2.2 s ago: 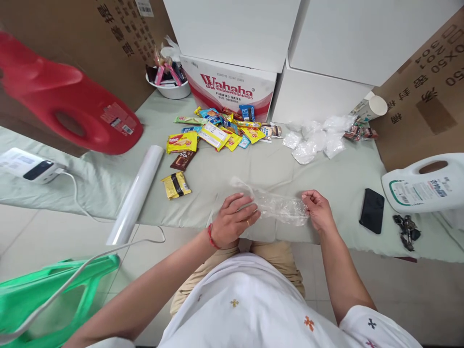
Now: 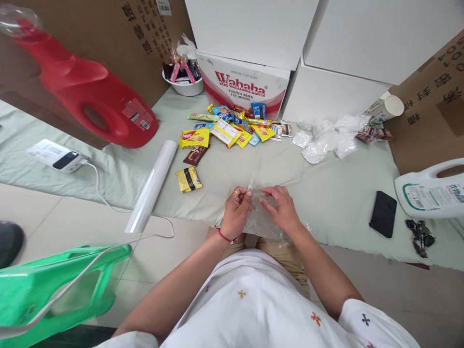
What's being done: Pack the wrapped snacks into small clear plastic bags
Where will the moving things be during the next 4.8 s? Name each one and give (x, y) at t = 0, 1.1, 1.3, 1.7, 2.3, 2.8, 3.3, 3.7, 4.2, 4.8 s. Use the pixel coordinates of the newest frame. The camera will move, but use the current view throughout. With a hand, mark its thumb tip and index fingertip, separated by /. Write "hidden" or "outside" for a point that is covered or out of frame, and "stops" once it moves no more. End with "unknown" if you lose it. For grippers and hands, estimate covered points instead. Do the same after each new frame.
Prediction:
clear plastic bag: (258, 211) (272, 191) (272, 193) (263, 195) (257, 205) (261, 203) (263, 202) (253, 206) (260, 203) (265, 208)
yellow and white wafer packet: (225, 133) (225, 133) (225, 133) (225, 133) (261, 173) (255, 192) (255, 192) hidden hidden hidden
yellow Nabati wafer packet: (243, 138) (243, 138) (243, 138) (243, 138) (243, 138) (243, 138) (258, 151) (254, 191) (257, 189) (259, 193)
left hand: (253, 191)/(249, 196) (268, 200)/(265, 183) (261, 206)/(261, 187) (253, 212)/(255, 192) (252, 214)/(250, 188) (250, 215)/(242, 182) (240, 203)/(232, 177) (236, 169)/(231, 155) (234, 181)/(240, 184) (245, 211)/(259, 203)
right hand: (262, 200)/(262, 195) (285, 187)/(299, 174) (291, 191)/(294, 182) (263, 151)/(263, 149) (268, 185)/(264, 161) (246, 159)/(243, 150) (264, 160)/(258, 139) (260, 197)/(251, 178) (274, 171)/(272, 173) (281, 224)/(273, 221)

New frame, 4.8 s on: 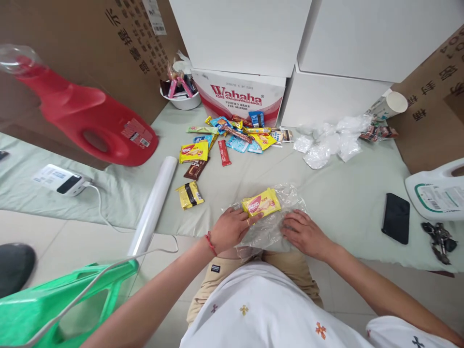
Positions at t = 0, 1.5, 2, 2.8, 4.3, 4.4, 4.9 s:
clear plastic bag: (270, 220) (273, 200) (260, 204) (243, 216) (261, 198) stops
left hand: (249, 224)/(263, 214) (239, 207)/(259, 198) (241, 207)/(260, 200) (236, 207)/(232, 209) (263, 210)/(261, 189) (263, 210)/(261, 188) (264, 215)/(255, 194)
right hand: (288, 237)/(279, 234) (282, 189)/(284, 190) (269, 190)/(270, 193) (250, 219)/(248, 202) (270, 216)/(260, 202) (269, 213)/(258, 199) (281, 222)/(265, 206)

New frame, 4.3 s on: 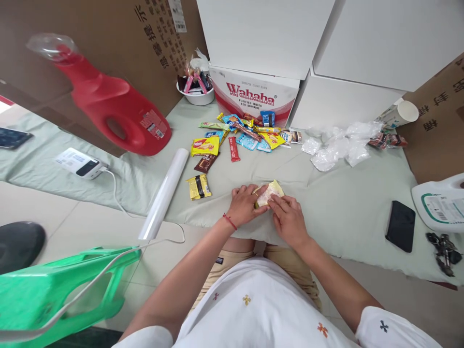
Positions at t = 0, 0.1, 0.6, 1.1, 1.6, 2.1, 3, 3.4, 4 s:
clear plastic bag: (269, 194) (269, 194) (271, 195) (280, 214) (363, 191) (395, 133) stops
yellow Nabati wafer packet: (270, 193) (269, 193) (271, 195) (280, 214) (363, 191) (395, 133) stops
pile of folded clear plastic bags: (341, 145) (341, 145) (341, 145) (341, 145) (341, 145) (341, 145) (347, 141) (330, 143) (313, 146)
left hand: (268, 207)/(267, 186) (268, 207)/(267, 186) (269, 212)/(261, 192) (287, 224)/(285, 208) (281, 216)/(274, 216) (261, 227)/(244, 234) (264, 222)/(253, 228) (257, 220)/(249, 228) (294, 165)/(290, 166)
right hand: (275, 213)/(266, 199) (275, 210)/(265, 196) (286, 220)/(271, 203) (287, 226)/(283, 213) (366, 186)/(371, 196) (387, 142)/(369, 145) (355, 161)/(355, 160) (344, 145)/(340, 147) (353, 198)/(344, 197)

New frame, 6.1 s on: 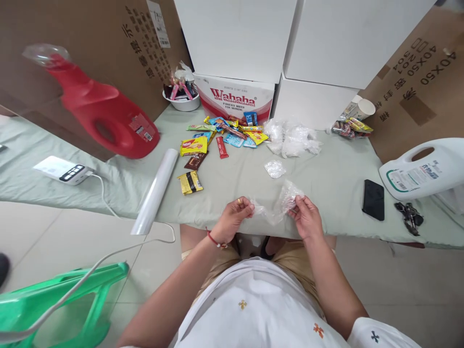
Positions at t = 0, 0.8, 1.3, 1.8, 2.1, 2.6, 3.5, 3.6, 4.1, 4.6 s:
clear plastic bag: (279, 204) (273, 190) (251, 188) (241, 188) (245, 192) (252, 198) (249, 197) (250, 196) (261, 198) (257, 199)
left hand: (256, 205)/(250, 209) (252, 209)/(253, 207) (247, 196)/(241, 211) (238, 195)/(233, 211) (244, 197)/(240, 213) (241, 197)/(243, 211) (223, 192)/(228, 206) (217, 192)/(221, 204) (239, 197)/(247, 200) (213, 194)/(213, 190)
right hand: (296, 196)/(296, 202) (291, 180)/(290, 184) (259, 194)/(261, 200) (261, 196)/(264, 203) (253, 197)/(254, 203) (256, 195)/(259, 203) (265, 191)/(265, 194) (274, 191)/(275, 195) (280, 189)/(281, 194) (294, 196)/(295, 202)

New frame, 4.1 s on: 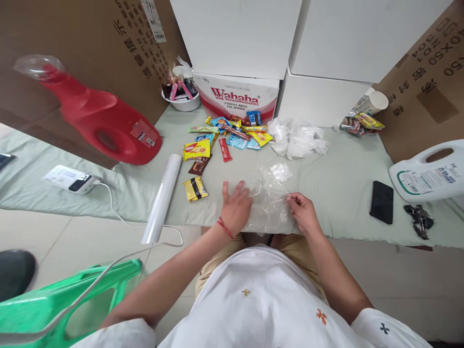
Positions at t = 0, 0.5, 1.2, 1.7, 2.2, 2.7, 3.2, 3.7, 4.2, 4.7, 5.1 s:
yellow Nabati wafer packet: (262, 138) (262, 138) (262, 138) (258, 139) (266, 135) (257, 213) (260, 212) (260, 212) hidden hidden hidden
yellow Nabati wafer packet: (197, 149) (197, 149) (197, 149) (197, 149) (197, 149) (197, 149) (197, 149) (249, 174) (254, 214) (261, 202) (266, 202)
left hand: (245, 204)/(253, 206) (219, 203)/(219, 198) (250, 195)/(252, 180) (251, 197)/(251, 181) (249, 198)/(249, 180) (244, 193)/(248, 180) (245, 193)/(247, 179) (245, 194)/(247, 180) (245, 194)/(248, 179) (242, 191)/(244, 177) (249, 182)/(249, 161)
right hand: (287, 196)/(288, 199) (301, 203)/(301, 207) (302, 175)/(299, 177) (260, 147)/(268, 138) (265, 148)/(272, 134) (268, 221)/(259, 198) (207, 162)/(206, 147) (247, 185)/(243, 163) (262, 224)/(251, 203) (263, 208)/(260, 184) (265, 179)/(260, 169)

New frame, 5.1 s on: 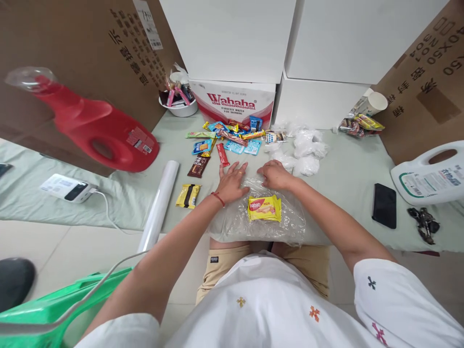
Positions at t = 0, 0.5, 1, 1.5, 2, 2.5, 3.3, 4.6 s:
yellow Nabati wafer packet: (265, 208) (263, 210) (266, 211) (267, 211) (264, 209) (274, 210) (273, 204) (259, 202)
clear plastic bag: (261, 215) (259, 222) (270, 221) (265, 216) (264, 211) (276, 211) (275, 206) (251, 208)
left hand: (247, 187)/(247, 166) (237, 215)/(253, 211) (254, 225)/(251, 217) (253, 221)/(256, 224) (244, 208)/(242, 207) (263, 212)/(272, 205) (266, 210)/(273, 201) (236, 216)/(234, 216)
right hand: (263, 185)/(259, 174) (272, 210)/(272, 213) (269, 254)/(266, 241) (274, 206)/(269, 207) (270, 199)/(269, 201) (270, 198)/(269, 198) (286, 197)/(290, 196) (249, 219)/(248, 204)

